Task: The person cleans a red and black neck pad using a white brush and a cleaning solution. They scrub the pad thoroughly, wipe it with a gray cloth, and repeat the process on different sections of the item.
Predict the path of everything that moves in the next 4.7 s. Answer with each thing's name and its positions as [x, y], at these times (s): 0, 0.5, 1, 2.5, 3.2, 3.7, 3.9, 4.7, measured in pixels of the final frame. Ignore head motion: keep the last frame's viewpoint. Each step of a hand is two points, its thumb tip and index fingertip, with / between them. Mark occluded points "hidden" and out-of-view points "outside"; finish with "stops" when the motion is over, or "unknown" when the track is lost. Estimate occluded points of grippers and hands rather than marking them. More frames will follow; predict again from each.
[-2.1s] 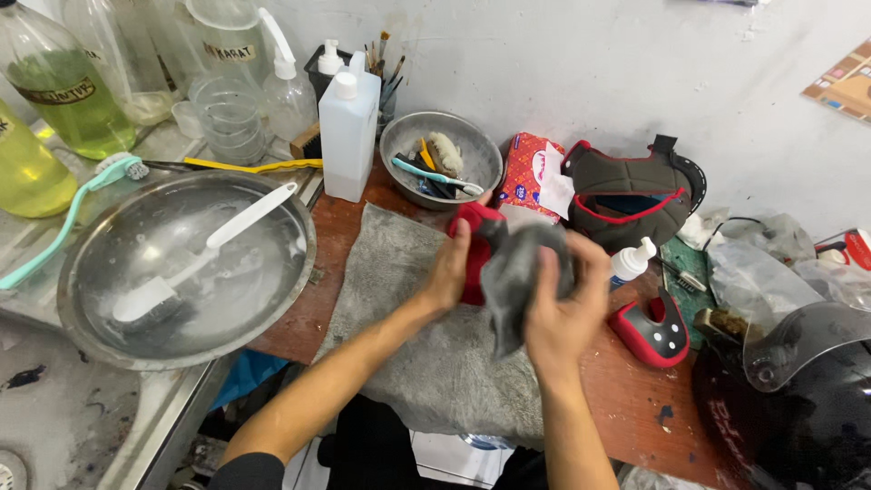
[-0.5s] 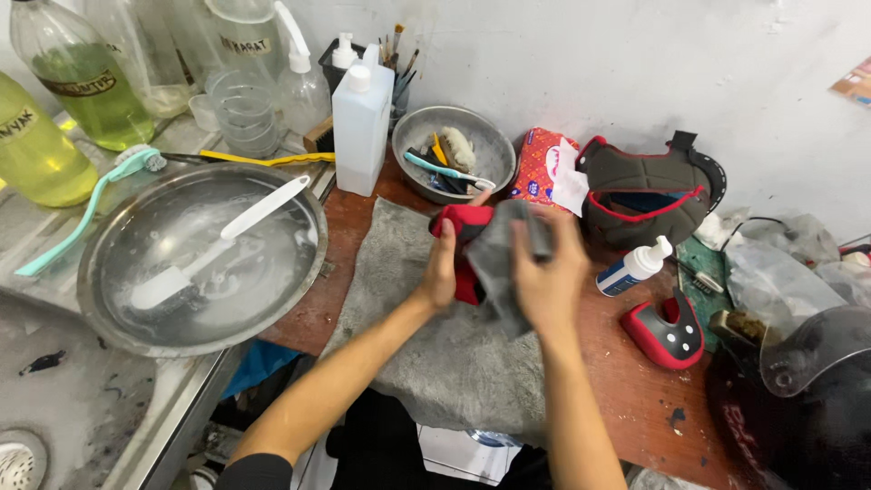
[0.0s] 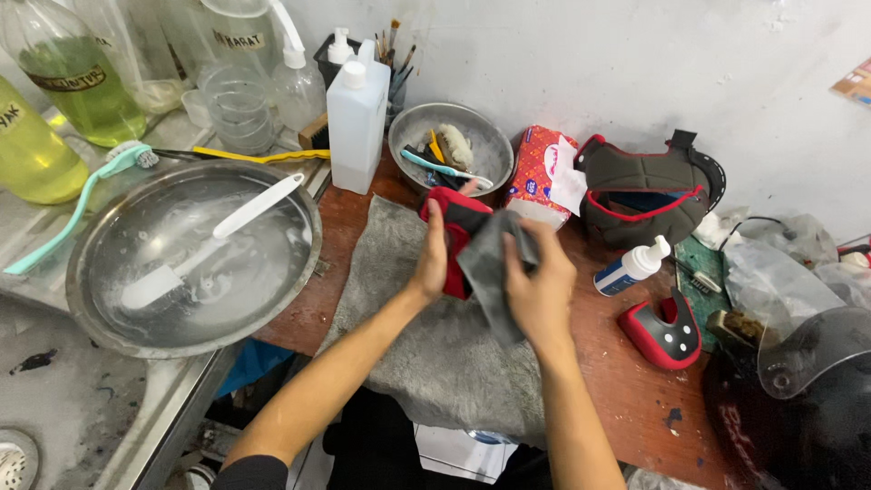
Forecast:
red and black helmet pad: [456, 238] [454, 232] [455, 237] [452, 242] [519, 221] [502, 226] [521, 226] [525, 241]
small dark gray cloth: [495, 272] [510, 287] [482, 330] [454, 389] [597, 373] stops
left hand: [439, 203]/[479, 187] [415, 202]/[461, 182] [413, 199]/[467, 185] [412, 199]/[449, 178] [492, 235]/[485, 202] [478, 228]/[489, 201] [477, 224]/[485, 196] [486, 287]/[504, 225]
right hand: [504, 255]/[509, 235] [502, 270]/[504, 251] [483, 301]/[478, 282] [493, 394]/[448, 357] [548, 244]/[560, 219] [534, 267]/[530, 246] [527, 269]/[551, 246] [558, 265]/[587, 240]

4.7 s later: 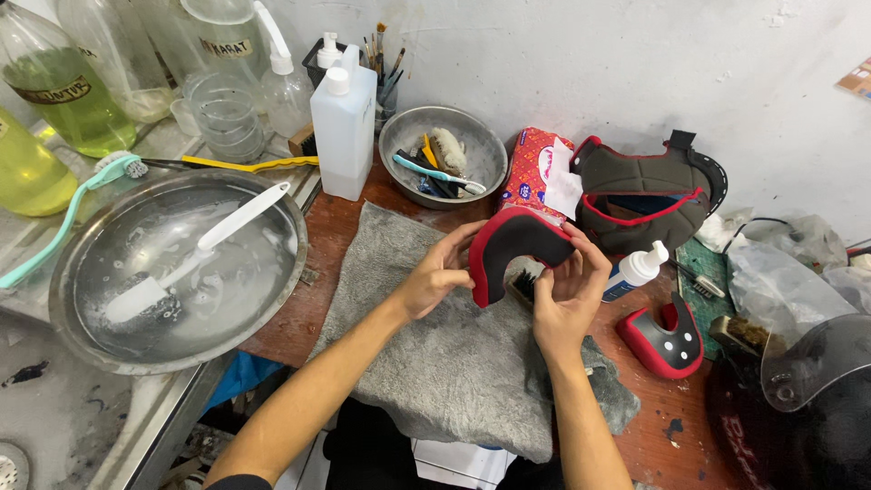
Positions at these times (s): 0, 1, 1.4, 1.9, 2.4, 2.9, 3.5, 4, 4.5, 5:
red and black helmet pad: [512, 245] [514, 225] [513, 220] [532, 230] [514, 215] [520, 216] [508, 228] [512, 181] [531, 172] [525, 175]
left hand: [474, 293]/[492, 228] [493, 270]/[482, 204] [481, 268]/[486, 210] [483, 259]/[489, 238] [471, 244]/[484, 233] [481, 251]/[486, 224] [484, 246]/[479, 209] [467, 193]/[483, 193] [506, 191]/[509, 206] [497, 273]/[472, 274]
right hand: [545, 270]/[574, 245] [541, 263]/[574, 242] [530, 264]/[565, 240] [537, 263]/[580, 240] [531, 266]/[581, 235] [529, 266]/[577, 237] [520, 263]/[551, 240] [526, 264]/[554, 239] [546, 263]/[561, 242] [642, 369]/[664, 334]

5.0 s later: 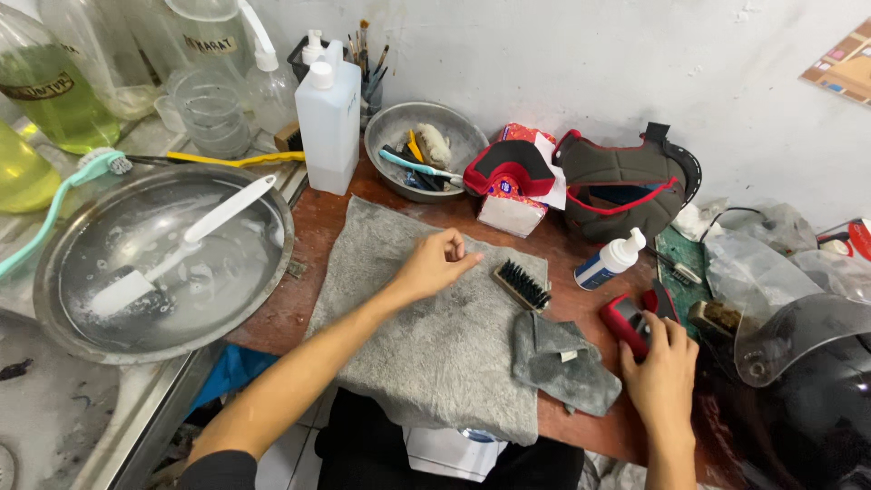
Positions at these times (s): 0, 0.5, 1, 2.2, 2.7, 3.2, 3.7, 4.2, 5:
red and black helmet pad: [637, 320] [687, 314] [487, 247] [495, 258] [477, 268] [477, 273] [475, 271] [429, 238] [411, 209]
white and blue foam pump bottle: [608, 261] [608, 261] [608, 261] [544, 257] [534, 270] [529, 277] [582, 253] [558, 262] [558, 262]
wooden brush with black bristles: [521, 286] [521, 286] [521, 286] [521, 286] [521, 286] [521, 286] [521, 286] [495, 280] [170, 241]
left hand: [482, 262]/[458, 265] [493, 289]/[496, 273] [466, 248]/[472, 220] [474, 280]/[498, 240] [489, 267]/[491, 223] [488, 271]/[488, 228] [481, 270]/[481, 225] [430, 233]/[419, 204] [424, 237]/[405, 193]
right hand: [624, 353]/[644, 319] [705, 358]/[723, 345] [574, 275]/[600, 257] [506, 257]/[549, 235] [500, 273]/[540, 239] [506, 284]/[527, 249] [563, 248]/[616, 215] [502, 292]/[506, 243] [246, 233]/[200, 231]

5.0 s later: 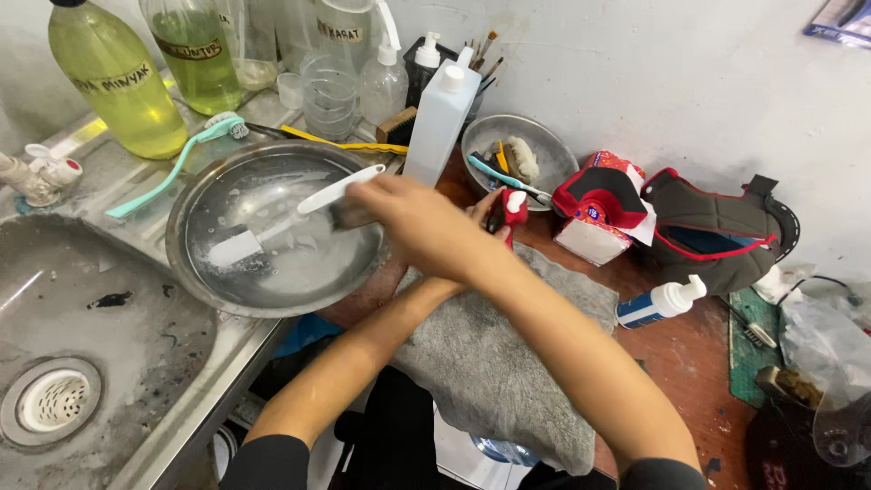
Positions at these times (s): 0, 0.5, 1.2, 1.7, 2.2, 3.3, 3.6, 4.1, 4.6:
red and black helmet pad: [506, 218] [510, 225] [522, 278] [515, 295] stops
wooden brush with black bristles: [354, 212] [296, 182] [622, 192] [560, 285] [590, 270] [575, 283] [555, 294] [588, 264] [560, 291]
left hand: [512, 247]/[502, 201] [515, 229]/[495, 192] [533, 275]/[539, 235] [536, 282]/[548, 256] [537, 286]/[551, 260] [538, 286]/[549, 258] [537, 287]/[552, 260] [539, 294]/[555, 268] [536, 286]/[552, 258]
right hand: [383, 215]/[346, 206] [324, 219]/[296, 180] [673, 189]/[617, 184] [546, 320]/[558, 285] [556, 299]/[575, 266] [545, 316]/[568, 285] [534, 325]/[552, 290] [561, 296]/[580, 261] [543, 313]/[566, 283]

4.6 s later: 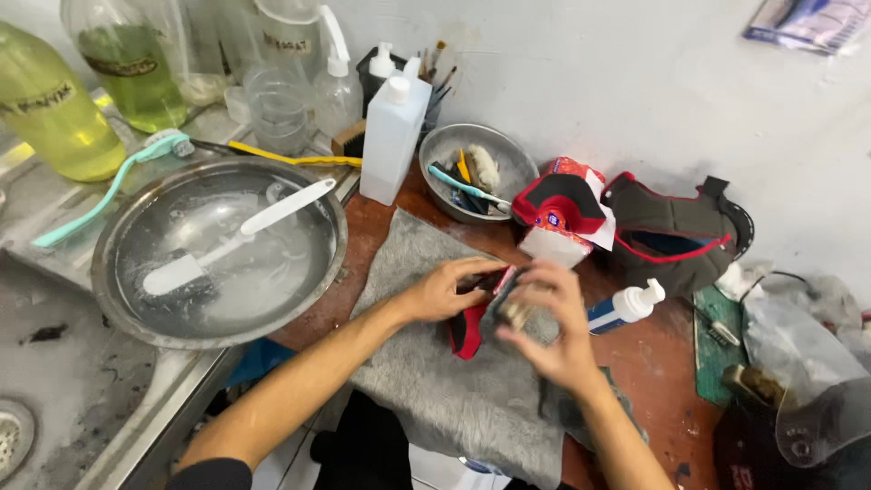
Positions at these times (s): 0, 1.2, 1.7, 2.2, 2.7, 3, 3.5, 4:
wooden brush with black bristles: [510, 305] [547, 295] [512, 298] [515, 294] [550, 275] [547, 271] [525, 292] [503, 320]
right hand: [498, 327]/[519, 295] [524, 321]/[532, 301] [499, 326]/[516, 292] [501, 321]/[521, 286] [518, 303]/[542, 280] [520, 308]/[540, 280] [507, 327]/[524, 299] [492, 342]/[507, 313]

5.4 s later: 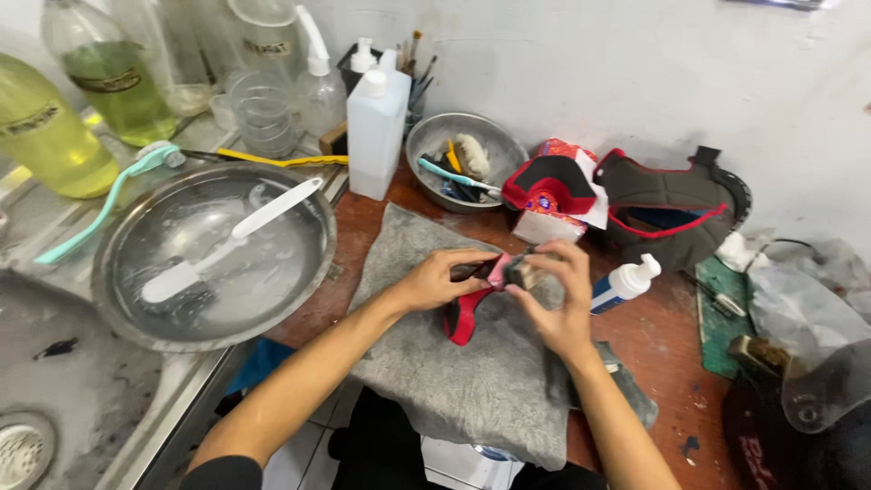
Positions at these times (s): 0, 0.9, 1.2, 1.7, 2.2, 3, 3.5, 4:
wooden brush with black bristles: [524, 272] [510, 288] [500, 297] [509, 298] [532, 289] [508, 304] [540, 271] [503, 303]
right hand: [499, 301]/[522, 270] [493, 315]/[512, 284] [484, 324]/[502, 291] [492, 316]/[513, 289] [502, 313]/[523, 283] [496, 322]/[519, 291] [510, 300]/[530, 272] [485, 332]/[505, 299]

